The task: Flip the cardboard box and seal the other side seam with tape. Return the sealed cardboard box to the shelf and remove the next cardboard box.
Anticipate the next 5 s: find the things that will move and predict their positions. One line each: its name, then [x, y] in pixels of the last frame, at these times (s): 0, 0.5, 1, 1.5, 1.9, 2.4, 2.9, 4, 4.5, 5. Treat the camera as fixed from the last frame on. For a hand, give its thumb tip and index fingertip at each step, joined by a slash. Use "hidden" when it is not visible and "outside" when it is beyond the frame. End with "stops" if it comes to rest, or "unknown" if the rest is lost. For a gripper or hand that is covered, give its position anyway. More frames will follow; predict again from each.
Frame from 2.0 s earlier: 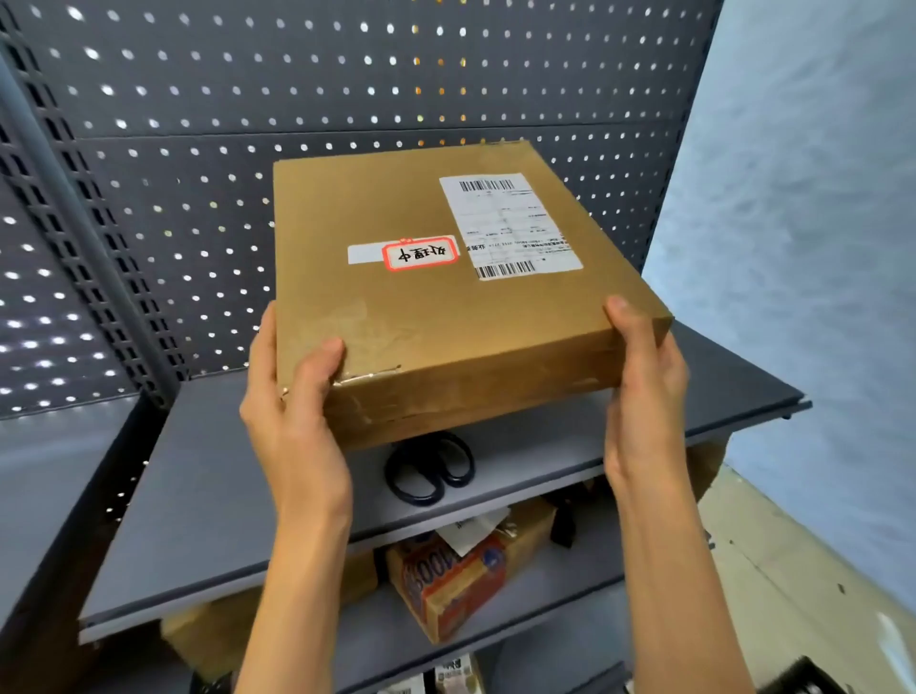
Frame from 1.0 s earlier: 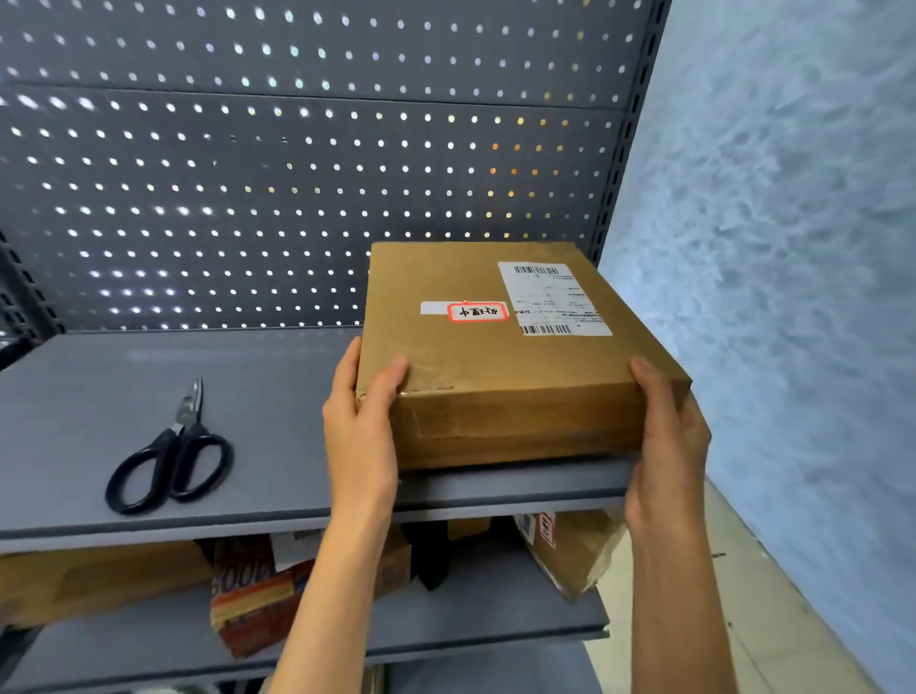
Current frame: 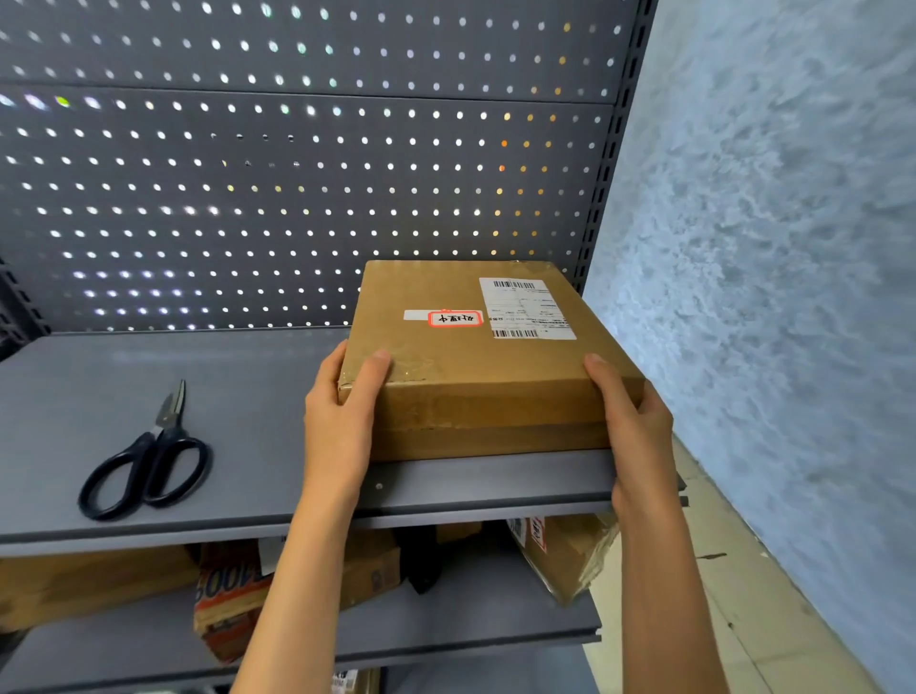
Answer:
left hand: [382, 351]/[364, 330] [299, 318]/[287, 306] outside unknown
right hand: [591, 351]/[608, 346] [519, 313]/[542, 276] [49, 337]/[88, 302] outside outside unknown

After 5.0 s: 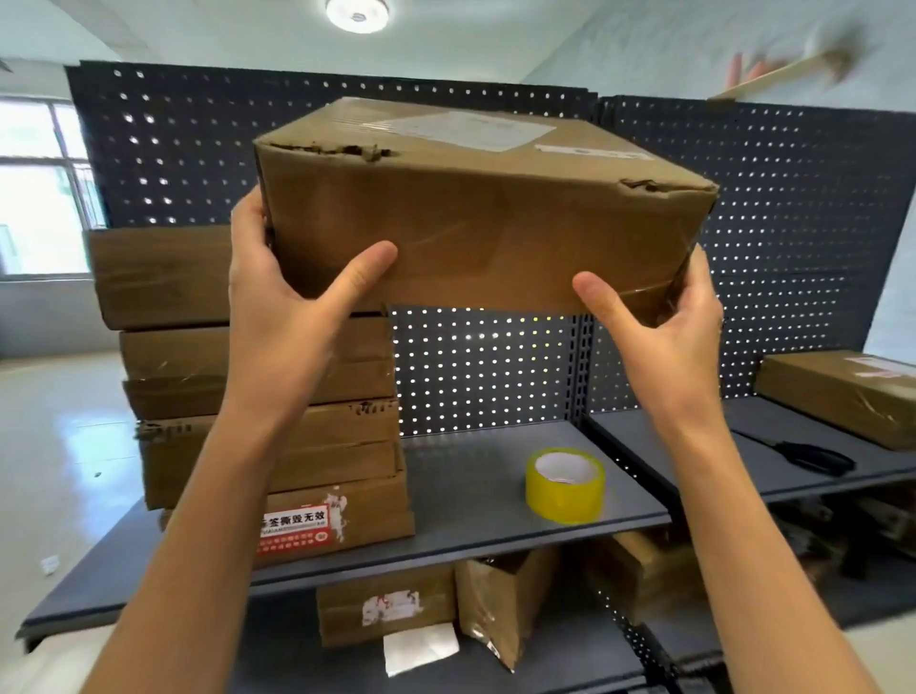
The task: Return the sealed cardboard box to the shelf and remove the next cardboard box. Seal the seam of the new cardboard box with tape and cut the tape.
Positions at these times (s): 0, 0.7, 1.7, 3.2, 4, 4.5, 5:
cardboard box with torn edge and white labels: [484, 212] [690, 299] [706, 399] [709, 417] stops
left hand: [385, 242]/[298, 177] [663, 335]/[585, 300] [698, 445]/[642, 414] [788, 420]/[768, 417] [773, 424]/[765, 416] [662, 436]/[637, 431] [593, 481]/[566, 483]
right hand: [583, 273]/[632, 232] [786, 344]/[804, 310] [780, 441]/[773, 405] [783, 425]/[776, 406] [778, 431]/[769, 408] [713, 433]/[701, 423] [673, 440]/[659, 435]

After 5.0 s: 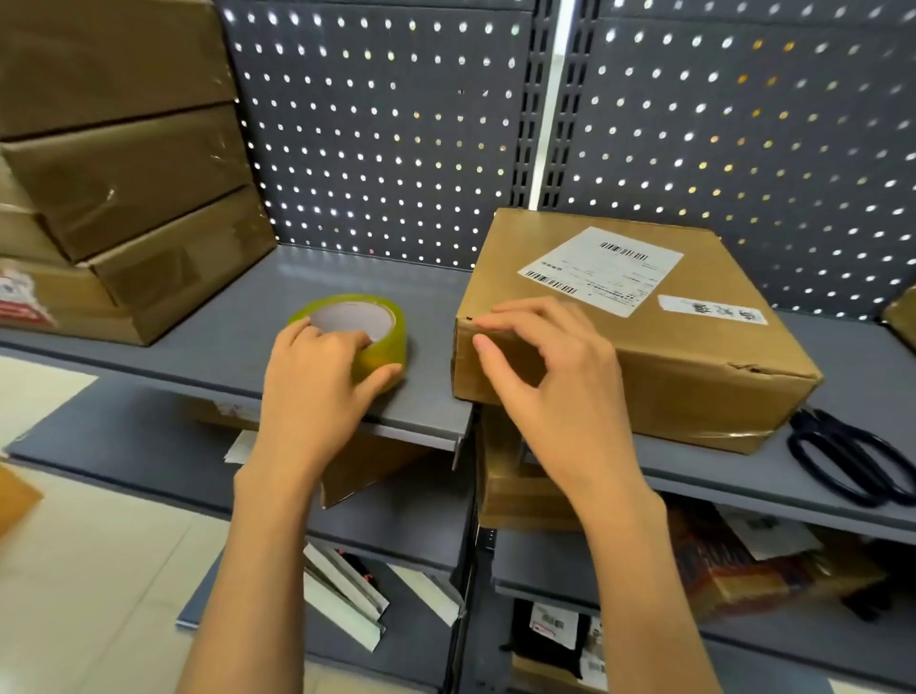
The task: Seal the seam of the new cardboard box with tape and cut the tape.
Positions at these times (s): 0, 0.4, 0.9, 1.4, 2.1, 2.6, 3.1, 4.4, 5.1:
yellow tape roll: [352, 336] [393, 286] [643, 425] [799, 530] [790, 553] [754, 551] [825, 542] [843, 490] [818, 479]
left hand: [396, 360]/[362, 350] [418, 268]/[390, 319] [709, 411]/[652, 412] [891, 546]/[795, 529] [887, 599]/[831, 549] [830, 624]/[786, 520] [882, 490]/[835, 482] [887, 419]/[876, 446] [863, 409]/[846, 428]
right hand: [484, 336]/[479, 322] [545, 289]/[543, 252] [680, 350]/[659, 295] [806, 440]/[805, 430] [790, 434]/[776, 434] [736, 442]/[744, 438] [840, 336]/[844, 340] [723, 301]/[731, 299] [725, 291]/[713, 288]

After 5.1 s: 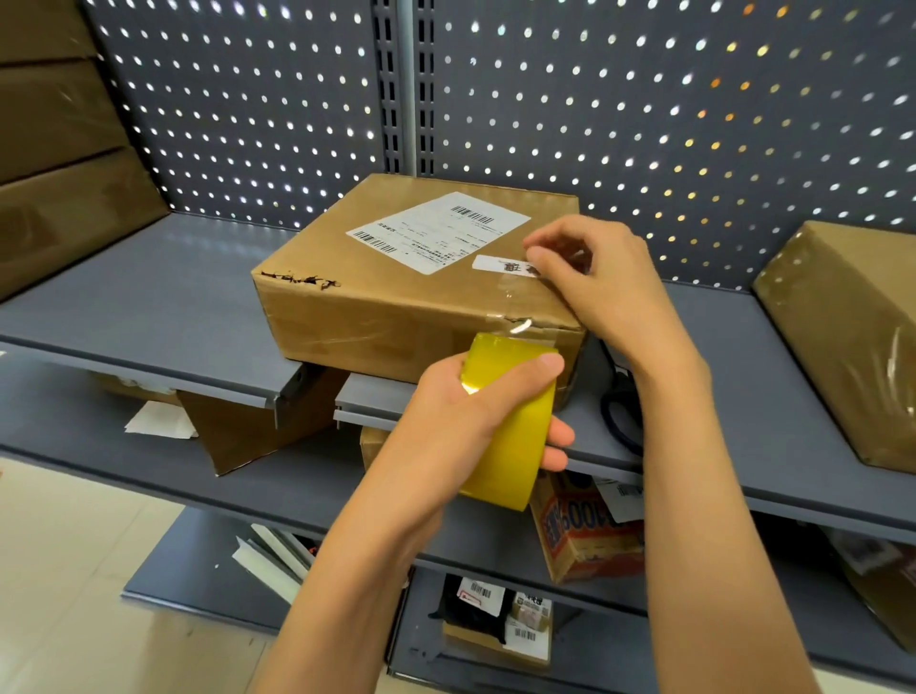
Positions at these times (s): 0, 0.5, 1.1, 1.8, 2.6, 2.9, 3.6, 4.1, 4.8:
yellow tape roll: [508, 419] [507, 420] [505, 466] [502, 472] [498, 474] [498, 474] [500, 483] [499, 482] [494, 488]
dark-handled scissors: [620, 398] [620, 398] [620, 398] [638, 396] [638, 396] [670, 433] [717, 507] [646, 474] [634, 451]
left hand: [567, 353]/[565, 374] [579, 384]/[557, 391] [566, 411]/[561, 435] [565, 405]/[552, 409] [560, 405]/[551, 405] [561, 408]/[549, 409] [567, 415]/[549, 417] [563, 417]/[552, 424] [561, 431]/[545, 425]
right hand: [529, 250]/[519, 247] [546, 277]/[484, 280] [556, 273]/[490, 280] [647, 384]/[661, 378] [602, 430]/[646, 383] [644, 491]/[675, 425] [704, 592]/[698, 488] [622, 523]/[628, 454] [632, 469]/[640, 446]

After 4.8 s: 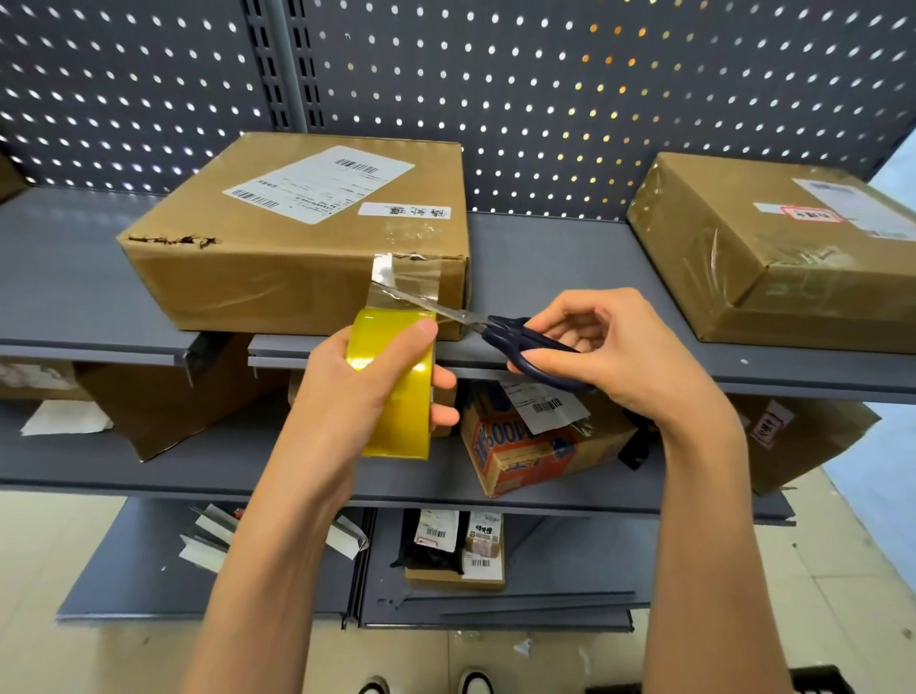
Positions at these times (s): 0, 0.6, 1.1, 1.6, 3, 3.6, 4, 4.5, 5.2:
yellow tape roll: [392, 382] [400, 402] [484, 403] [497, 390] [458, 359] [439, 359] [426, 369] [437, 349] [428, 351]
dark-handled scissors: [504, 335] [510, 362] [602, 312] [547, 311] hidden [528, 312] stops
left hand: [438, 321]/[434, 328] [446, 343]/[443, 350] [539, 366]/[524, 362] [552, 362]/[537, 349] [491, 372]/[499, 378] [502, 369]/[497, 355] [459, 313]/[481, 340] [472, 309]/[486, 311] [463, 320]/[475, 319]
right hand: [516, 362]/[520, 342] [519, 388]/[525, 368] [598, 344]/[611, 326] [564, 310]/[559, 311] [475, 282]/[468, 277] [450, 187]/[448, 177] [436, 169]/[432, 162] [426, 185]/[425, 170] [428, 210]/[440, 164]

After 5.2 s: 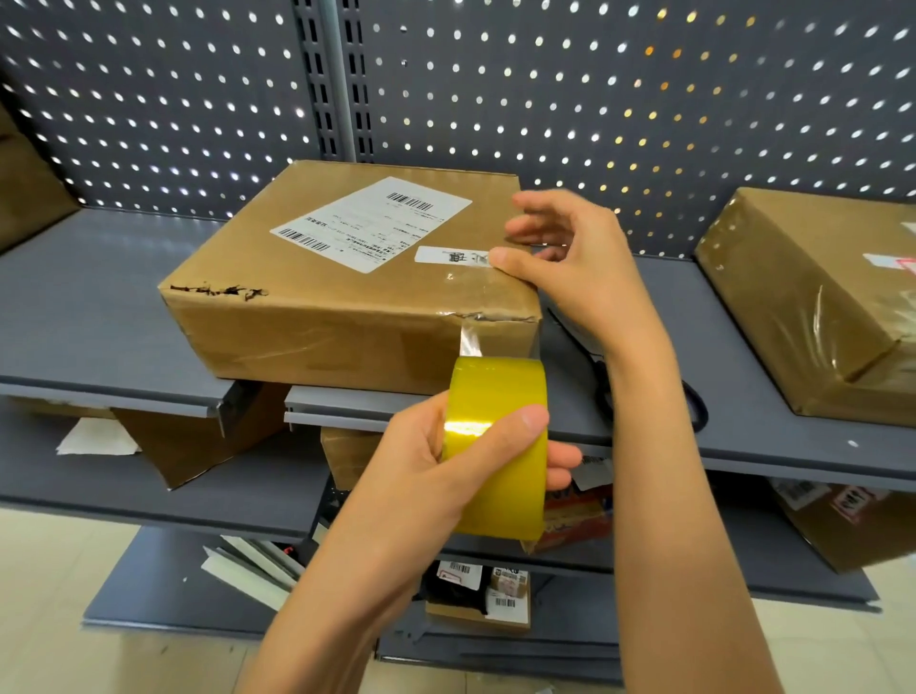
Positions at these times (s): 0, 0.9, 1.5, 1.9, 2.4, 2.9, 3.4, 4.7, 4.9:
yellow tape roll: [497, 446] [495, 481] [498, 486] [498, 488] [497, 492] stops
dark-handled scissors: [601, 372] [601, 372] [601, 372] [618, 375] [630, 380] [667, 440] [699, 475] [649, 459] [642, 451]
left hand: [545, 418]/[552, 405] [550, 431]/[550, 456] [557, 434]/[552, 450] [560, 442]/[553, 445] [557, 447]/[548, 445] [557, 448]/[547, 454] [553, 449]/[546, 452] [554, 454]/[542, 456] [550, 456]/[540, 457]
right hand: [487, 256]/[502, 205] [520, 268]/[460, 265] [585, 279]/[557, 263] [626, 378]/[653, 375] [619, 413]/[633, 391] [653, 510]/[667, 445] [724, 568]/[683, 471] [648, 521]/[636, 460] [638, 510]/[628, 454]

